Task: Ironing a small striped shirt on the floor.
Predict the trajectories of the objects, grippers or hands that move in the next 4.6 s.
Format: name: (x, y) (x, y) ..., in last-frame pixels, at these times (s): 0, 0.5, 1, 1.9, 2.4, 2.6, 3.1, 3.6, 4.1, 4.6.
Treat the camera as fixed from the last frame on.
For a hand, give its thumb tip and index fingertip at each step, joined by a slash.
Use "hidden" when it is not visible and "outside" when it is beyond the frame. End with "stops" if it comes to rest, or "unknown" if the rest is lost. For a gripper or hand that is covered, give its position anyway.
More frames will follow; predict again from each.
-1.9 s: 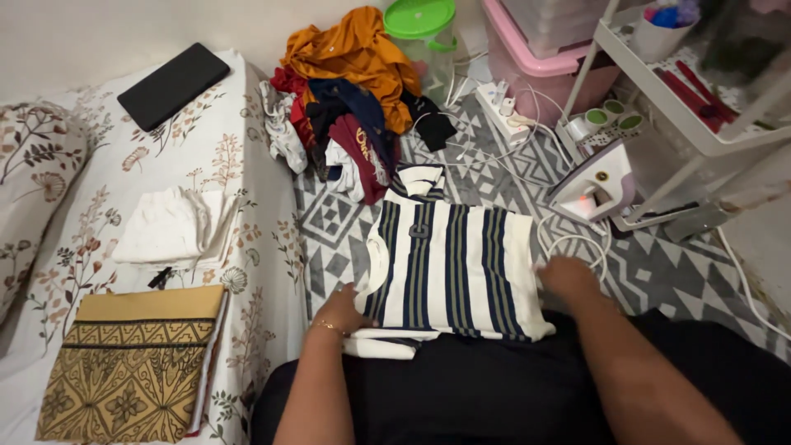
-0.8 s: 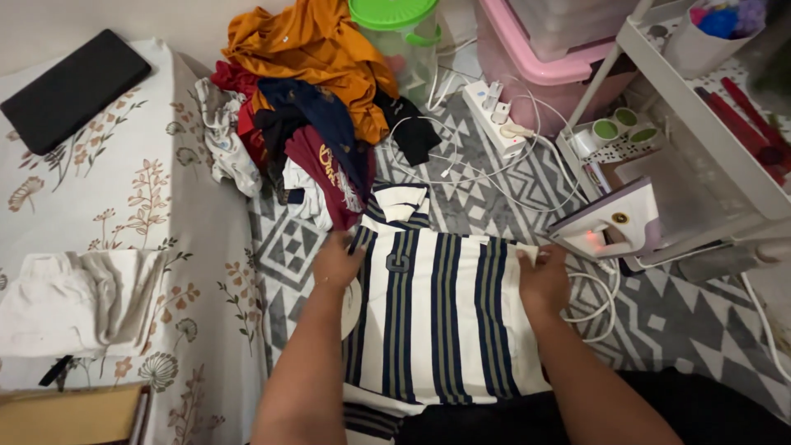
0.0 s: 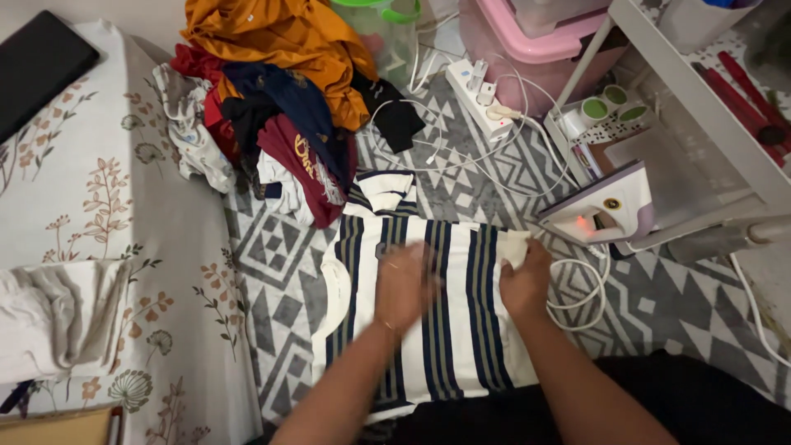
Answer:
striped long-sleeve shirt: (430, 307) (424, 307) (419, 321) (405, 317) (403, 317) (399, 316) (405, 311) (412, 305) (414, 313) (412, 315)
white and purple iron: (604, 210) (604, 210) (604, 210) (540, 194) (350, 272) (328, 275) (397, 273) (460, 240) (425, 297) (429, 339)
left hand: (433, 281)/(431, 255) (483, 379)/(485, 322) (463, 379)/(462, 328) (328, 368)/(314, 356) (322, 372)/(306, 364) (322, 373)/(304, 359) (321, 360)/(312, 350) (465, 405)/(460, 379) (459, 405)/(462, 400) (454, 410)/(446, 398)
right hand: (506, 261)/(528, 240) (517, 279)/(522, 248) (478, 287)/(483, 262) (535, 225)/(553, 221) (335, 273)/(363, 254) (317, 277)/(342, 254) (391, 278)/(414, 255) (448, 239)/(481, 225) (424, 309)/(440, 276) (435, 352)/(453, 320)

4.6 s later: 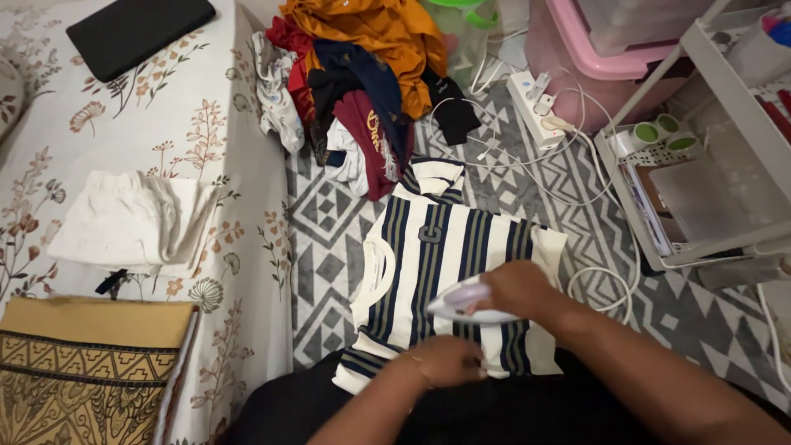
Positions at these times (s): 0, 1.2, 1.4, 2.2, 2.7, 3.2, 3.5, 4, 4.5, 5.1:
striped long-sleeve shirt: (455, 284) (461, 286) (460, 286) (456, 284) (461, 292) (435, 318) (456, 113) (453, 209) (468, 236) (453, 289)
white and purple iron: (476, 302) (639, 184) (639, 197) (626, 202) stops
left hand: (482, 375)/(474, 366) (368, 313)/(346, 281) (370, 311)/(348, 280) (368, 290)/(346, 265) (415, 284)/(412, 271) (403, 264)/(407, 261) (336, 83)/(314, 28) (355, 271)/(337, 244) (445, 285)/(423, 254) (363, 384)/(373, 357)
right hand: (473, 320)/(491, 296) (641, 195)/(657, 178) (636, 205)/(662, 192) (604, 231)/(627, 231) (504, 254)/(503, 246) outside/(483, 398) (721, 161)/(708, 131) (577, 284)/(571, 274) (553, 301)/(550, 293) (551, 353)/(536, 342)

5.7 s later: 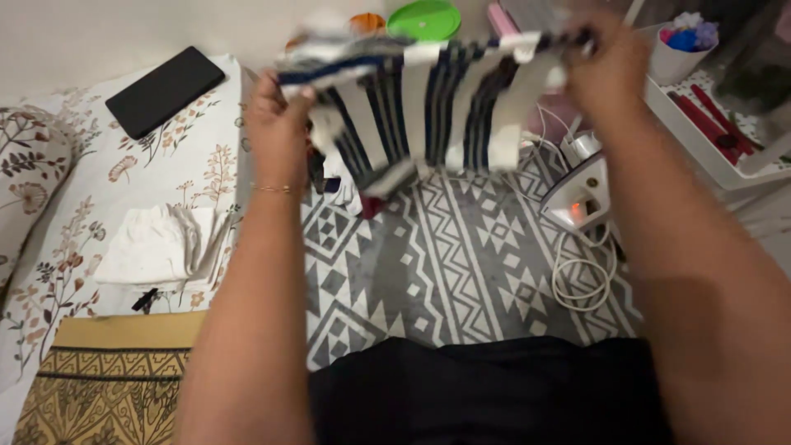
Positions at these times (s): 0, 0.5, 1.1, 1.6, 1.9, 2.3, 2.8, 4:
striped long-sleeve shirt: (426, 105) (452, 211) (460, 261) (461, 254) (450, 261) (454, 261) (452, 264) (457, 268)
left hand: (312, 93)/(303, 80) (385, 287)/(395, 274) (393, 354)/(404, 348) (424, 260)/(426, 241) (362, 222)/(363, 209) (448, 299)/(432, 260) (387, 288)/(367, 279) (409, 347)/(384, 329)
right hand: (565, 53)/(566, 34) (544, 255)/(542, 256) (546, 321)/(540, 315) (498, 267)/(503, 249) (519, 249)/(520, 248) (525, 238)/(517, 228) (488, 278)/(497, 247) (590, 218)/(608, 207)

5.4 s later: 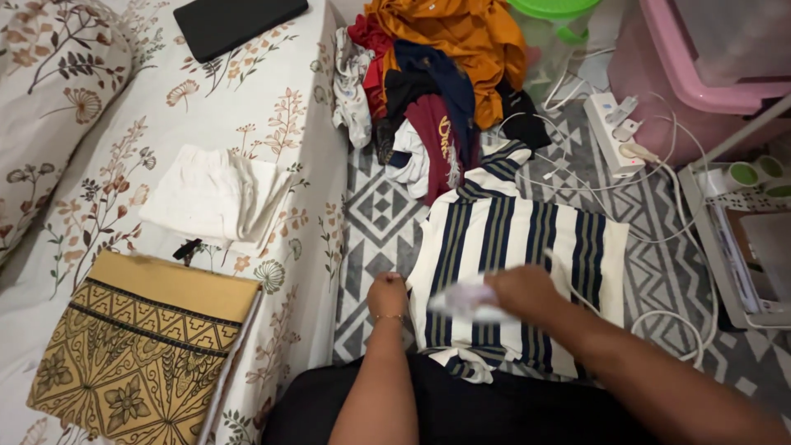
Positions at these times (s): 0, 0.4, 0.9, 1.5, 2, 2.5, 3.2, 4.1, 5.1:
striped long-sleeve shirt: (519, 282) (514, 286) (512, 287) (512, 280) (512, 284) (512, 284) (518, 295) (542, 291) (528, 279)
white and purple iron: (476, 299) (470, 261) (482, 237) (563, 275) (551, 307) (451, 306) (573, 364) (750, 279) (725, 266)
left hand: (396, 276)/(396, 277) (393, 273)/(391, 276) (411, 281)/(403, 283) (412, 278)/(396, 278) (480, 412)/(468, 371) (474, 431)/(470, 390) (474, 409)/(468, 376) (463, 344)/(460, 334) (458, 326)/(461, 298)
right hand: (480, 301)/(492, 293) (465, 257)/(483, 246) (476, 233)/(497, 224) (560, 272)/(573, 268) (543, 313)/(570, 308) (442, 312)/(462, 298) (574, 367)/(595, 364) (754, 294)/(773, 293) (632, 338)/(624, 330)

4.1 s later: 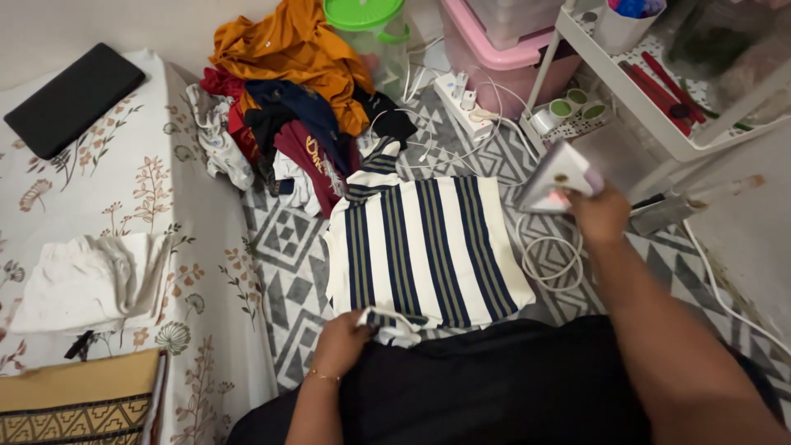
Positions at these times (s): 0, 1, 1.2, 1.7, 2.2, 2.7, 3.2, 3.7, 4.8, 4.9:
striped long-sleeve shirt: (423, 253) (412, 248) (411, 248) (410, 232) (404, 233) stops
left hand: (371, 327)/(369, 319) (367, 314)/(363, 287) (374, 307)/(375, 288) (347, 271)/(343, 270) (335, 276)/(329, 271) (338, 280)/(329, 282) (342, 301)/(325, 291) (339, 290)/(325, 285) (329, 285)/(328, 267) (359, 272)/(359, 247)
right hand: (565, 191)/(578, 185) (518, 263)/(512, 258) (503, 297)/(490, 284) (486, 244)/(492, 226) (493, 251)/(490, 231) (495, 250)/(493, 236) (407, 226)/(404, 217) (363, 186)/(357, 183) (454, 266)/(440, 248) (428, 259)/(419, 238)

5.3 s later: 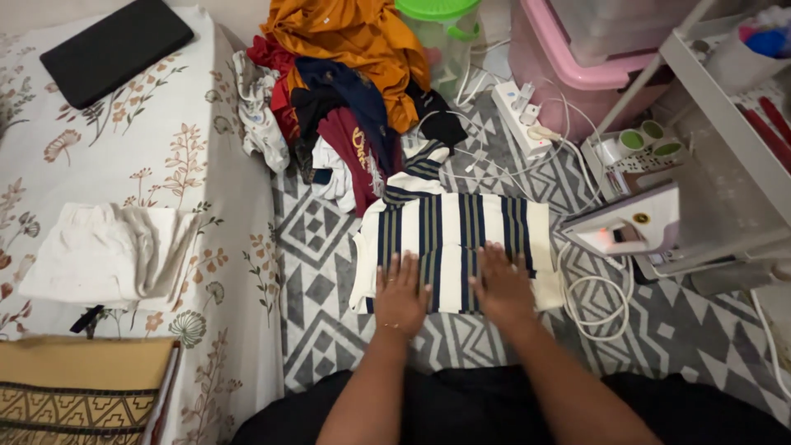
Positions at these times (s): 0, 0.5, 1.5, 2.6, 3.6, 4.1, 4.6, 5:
striped long-sleeve shirt: (452, 253) (453, 250) (453, 269) (438, 273) (458, 276) (458, 276) (455, 274) (408, 267)
left hand: (429, 287)/(416, 255) (394, 207)/(378, 192) (382, 271)/(383, 250) (379, 277)/(375, 262) (425, 261)/(412, 236) (449, 271)/(433, 242) (500, 297)/(487, 260) (365, 243)/(411, 236)
right hand: (470, 280)/(479, 249) (488, 212)/(483, 185) (532, 300)/(507, 262) (434, 219)/(431, 206) (475, 264)/(486, 237) (512, 271)/(543, 248) (525, 268)/(548, 260) (432, 255)/(428, 249)

